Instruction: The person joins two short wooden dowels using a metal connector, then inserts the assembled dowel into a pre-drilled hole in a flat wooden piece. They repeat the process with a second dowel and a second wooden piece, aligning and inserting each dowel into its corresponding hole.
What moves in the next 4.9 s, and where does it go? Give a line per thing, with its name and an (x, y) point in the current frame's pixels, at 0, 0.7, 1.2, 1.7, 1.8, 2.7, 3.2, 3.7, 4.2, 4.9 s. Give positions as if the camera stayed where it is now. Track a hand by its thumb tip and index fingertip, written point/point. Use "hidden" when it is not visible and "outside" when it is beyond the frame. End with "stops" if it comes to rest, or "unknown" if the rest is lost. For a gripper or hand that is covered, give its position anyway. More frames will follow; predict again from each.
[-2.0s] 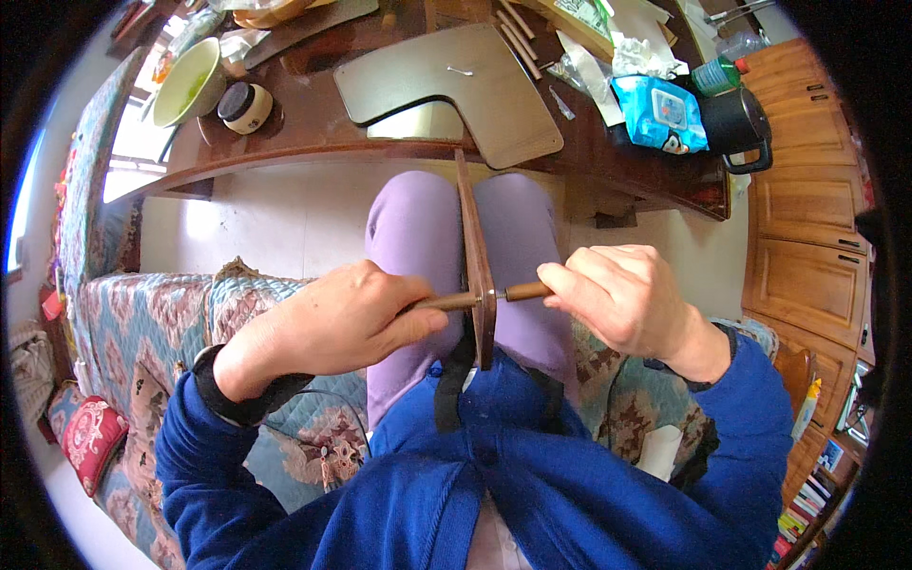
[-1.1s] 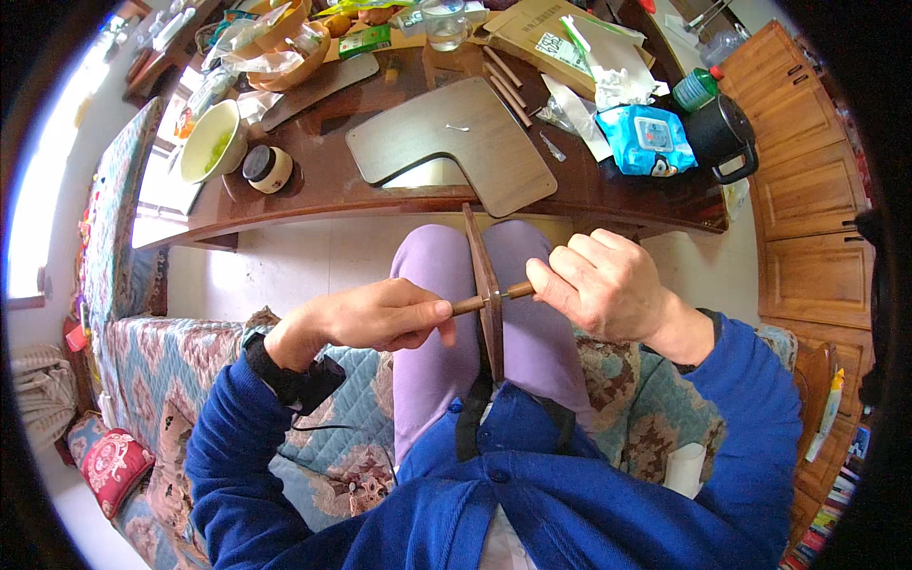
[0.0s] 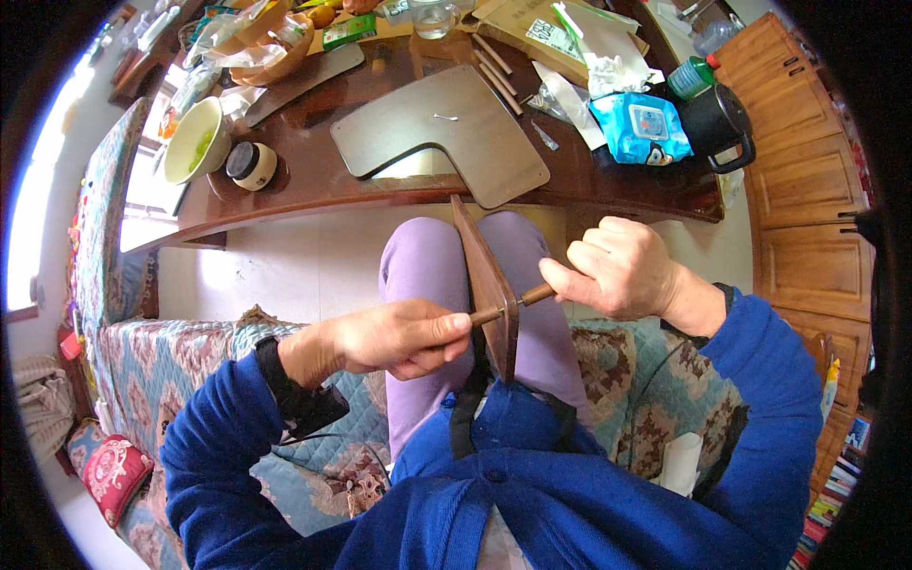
short wooden dowel: (465, 322) (452, 319) (462, 335) (458, 319) (457, 318) (455, 343) (454, 332) (463, 353) (460, 339) (470, 344)
short wooden dowel: (546, 291) (537, 325) (536, 304) (540, 325) (539, 330) (534, 326) (532, 324) (526, 332) (520, 337) (532, 328)
left hand: (466, 307)/(444, 364) (456, 332)/(421, 319) (465, 333)/(451, 375) (452, 336)/(421, 320) (453, 331)/(425, 314) (465, 358)/(434, 355) (458, 344)/(437, 335) (474, 363)/(451, 371) (464, 352)/(438, 344) (479, 358)/(452, 356)
right hand: (560, 290)/(554, 268) (541, 326)/(556, 342) (555, 301)/(555, 278) (544, 340)/(559, 343) (541, 341)/(559, 356) (540, 342)/(560, 324) (543, 334)/(546, 320) (533, 347)/(561, 329) (525, 347)/(545, 345) (531, 346)/(563, 330)

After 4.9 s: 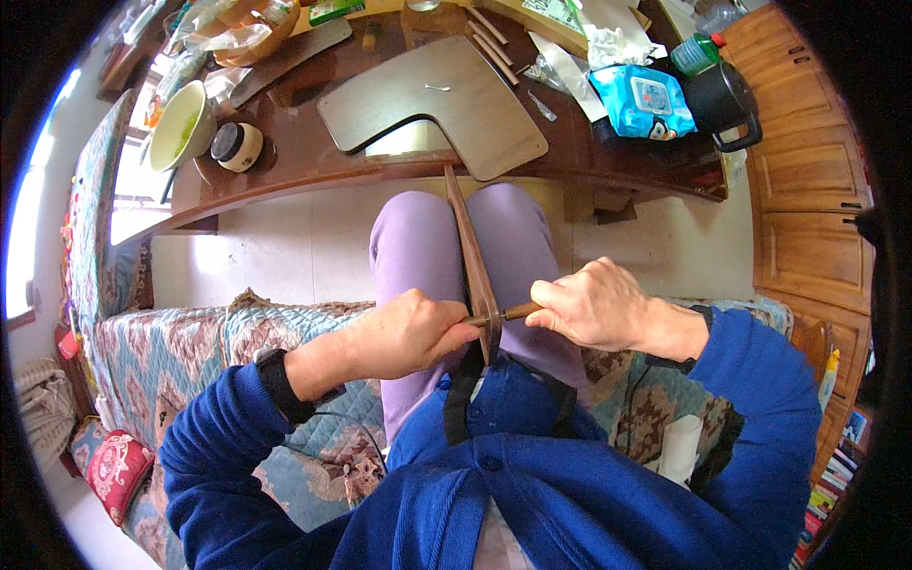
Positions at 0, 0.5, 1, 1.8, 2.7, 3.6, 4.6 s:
short wooden dowel: (465, 323) (463, 317) (453, 306) (422, 302) (377, 302) (389, 304) (426, 311)
short wooden dowel: (530, 306) (528, 297) (526, 295) (530, 256) (521, 296) (533, 296) (508, 292)
flat brown wooden panel: (475, 265) (472, 268) (470, 272) (458, 270) (449, 277) (458, 269) (462, 271)
left hand: (474, 338)/(447, 336) (467, 322)/(447, 346) (459, 320)/(421, 314) (449, 314)/(433, 310) (421, 313)/(431, 283) (457, 329)/(458, 324) (419, 321)/(413, 315)
right hand: (530, 326)/(563, 309) (539, 309)/(543, 285) (526, 308)/(562, 296) (561, 239)/(543, 234) (543, 302)/(532, 281) (551, 298)/(542, 287) (519, 303)/(520, 288)

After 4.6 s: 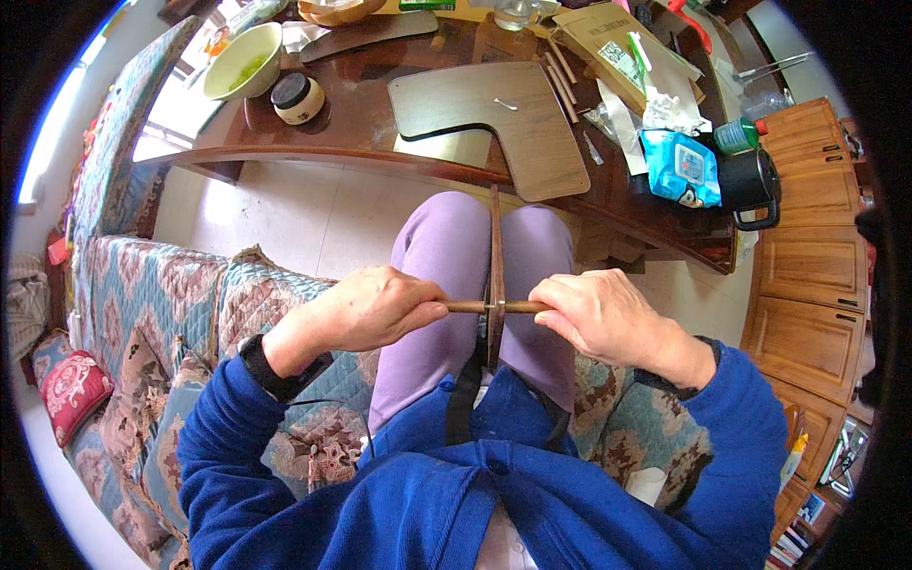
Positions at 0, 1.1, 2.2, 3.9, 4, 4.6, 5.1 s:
short wooden dowel: (450, 306) (474, 317) (488, 334) (476, 300) (475, 301) (495, 305) (436, 345)
short wooden dowel: (533, 306) (534, 332) (572, 338) (542, 299) (541, 301) (545, 312) (551, 346)
flat brown wooden panel: (496, 276) (504, 280) (510, 276) (511, 265) (510, 267) (514, 273) (500, 262)
left hand: (444, 313)/(435, 307) (466, 330)/(444, 309) (481, 340)/(478, 323) (480, 312)/(458, 317) (479, 312)/(457, 313) (487, 325)/(488, 295) (514, 366)/(512, 319)
right hand: (541, 319)/(544, 305) (530, 327)/(547, 364) (557, 347)/(557, 340) (544, 313)/(571, 303) (544, 314)/(572, 305) (549, 318)/(565, 318) (560, 350)/(550, 334)

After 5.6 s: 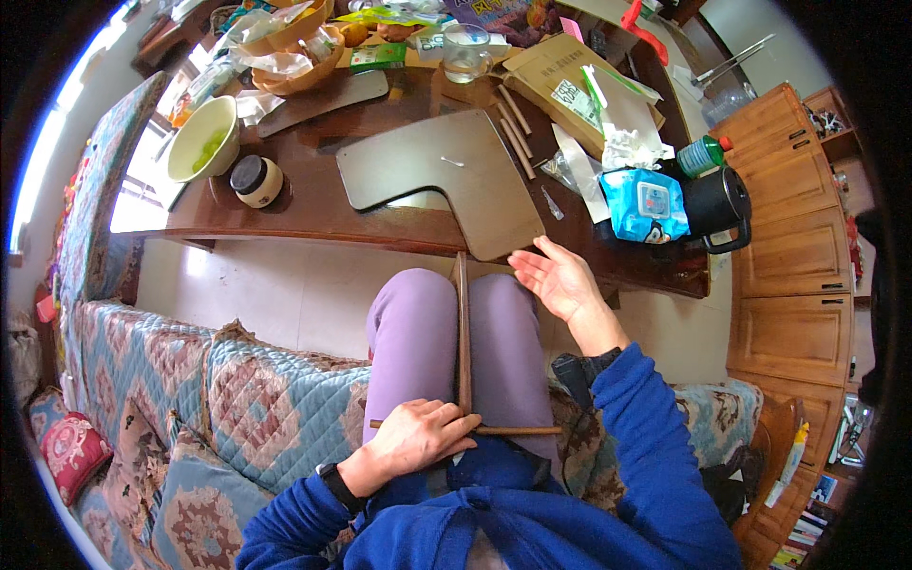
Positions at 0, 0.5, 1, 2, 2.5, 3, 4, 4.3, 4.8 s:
short wooden dowel: (416, 426) (418, 427) (419, 424) (413, 421) (415, 422) (417, 421) (407, 422) (407, 411) (439, 400)
short wooden dowel: (517, 430) (513, 430) (513, 427) (512, 412) stops
flat brown wooden panel: (463, 339) (465, 335) (463, 333) (460, 345) (462, 352) (460, 341) (455, 333) (464, 332) (474, 358)
L-shaped wooden board: (459, 167) (459, 167) (451, 165) (498, 185) (473, 205) (493, 157) (444, 159) stops
left hand: (473, 446)/(476, 420) (476, 443)/(469, 424) (476, 441)/(466, 417) (471, 427)/(460, 410) (474, 429)/(461, 410) (474, 429)/(462, 411) (470, 427)/(458, 409) (480, 426)/(471, 398) (425, 418)/(426, 389)
right hand: (540, 236)/(531, 239) (486, 263)/(504, 201) (510, 256)/(502, 219) (648, 166)/(625, 162) (627, 185)/(610, 181) (647, 158)/(627, 156) (477, 320)/(478, 303) (504, 421)/(499, 389) (513, 412)/(514, 419)

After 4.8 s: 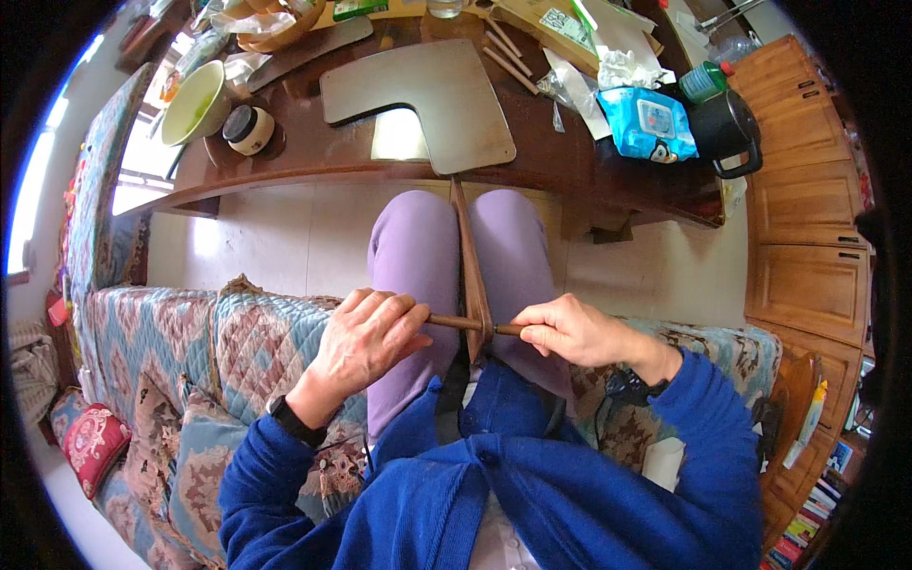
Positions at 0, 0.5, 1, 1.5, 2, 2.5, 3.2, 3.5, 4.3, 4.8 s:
short wooden dowel: (439, 321) (435, 333) (437, 338) (440, 339) (443, 332) (444, 331) (440, 326) (448, 333) (451, 328) (436, 324)
short wooden dowel: (519, 331) (501, 336) (501, 340) (499, 326) (505, 335) (501, 329) (498, 334) (501, 312) (504, 311) (496, 307)
left hand: (425, 342)/(424, 308) (423, 341)/(423, 321) (436, 351)/(412, 334) (437, 331)/(417, 375) (441, 344)/(416, 330) (440, 342)/(411, 332) (436, 337)/(411, 323) (448, 341)/(431, 358) (452, 336)/(430, 352) (437, 334)/(411, 333)
right hand: (519, 333)/(522, 343) (504, 336)/(510, 365) (503, 342)/(516, 359) (511, 333)/(520, 315) (503, 335)/(515, 361) (500, 334)/(528, 335) (493, 342)/(516, 352) (505, 322)/(525, 304) (506, 318)/(528, 305) (497, 318)/(510, 301)

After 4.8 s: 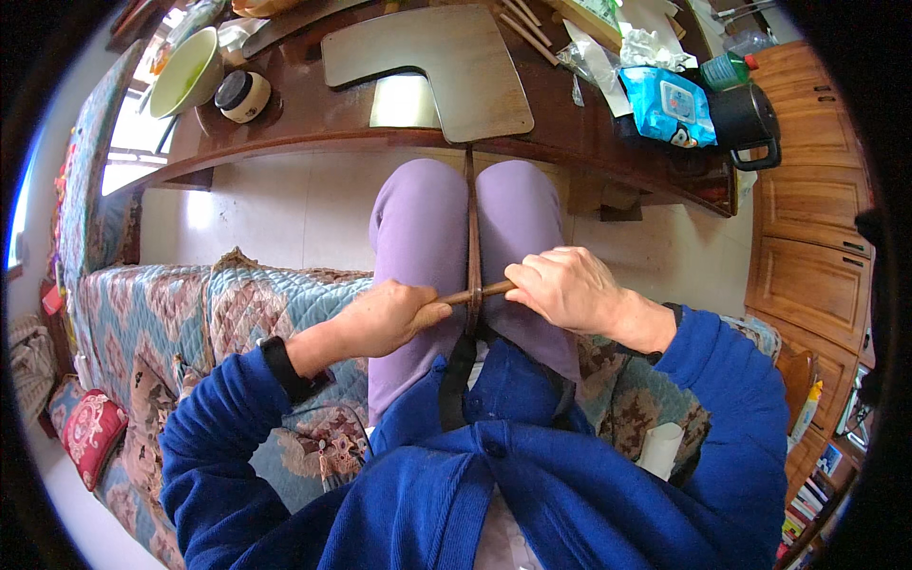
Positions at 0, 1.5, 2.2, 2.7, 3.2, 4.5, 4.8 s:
short wooden dowel: (443, 301) (437, 301) (461, 301) (466, 284) (478, 304) (486, 289) (482, 279)
short wooden dowel: (507, 285) (525, 295) (540, 288) (555, 282) (547, 285) (546, 304) (551, 258)
flat brown wooden panel: (473, 245) (475, 248) (486, 250) (492, 250) stops
left hand: (444, 312)/(416, 310) (437, 313)/(408, 313) (459, 319)/(426, 318) (457, 300)/(421, 285) (492, 317)/(455, 336) (483, 302)/(451, 277) (482, 277)/(455, 327)
right hand: (509, 297)/(522, 280) (541, 313)/(532, 283) (537, 306)/(573, 292) (552, 303)/(563, 281) (553, 298)/(586, 284) (541, 303)/(570, 348) (563, 266)/(573, 239)

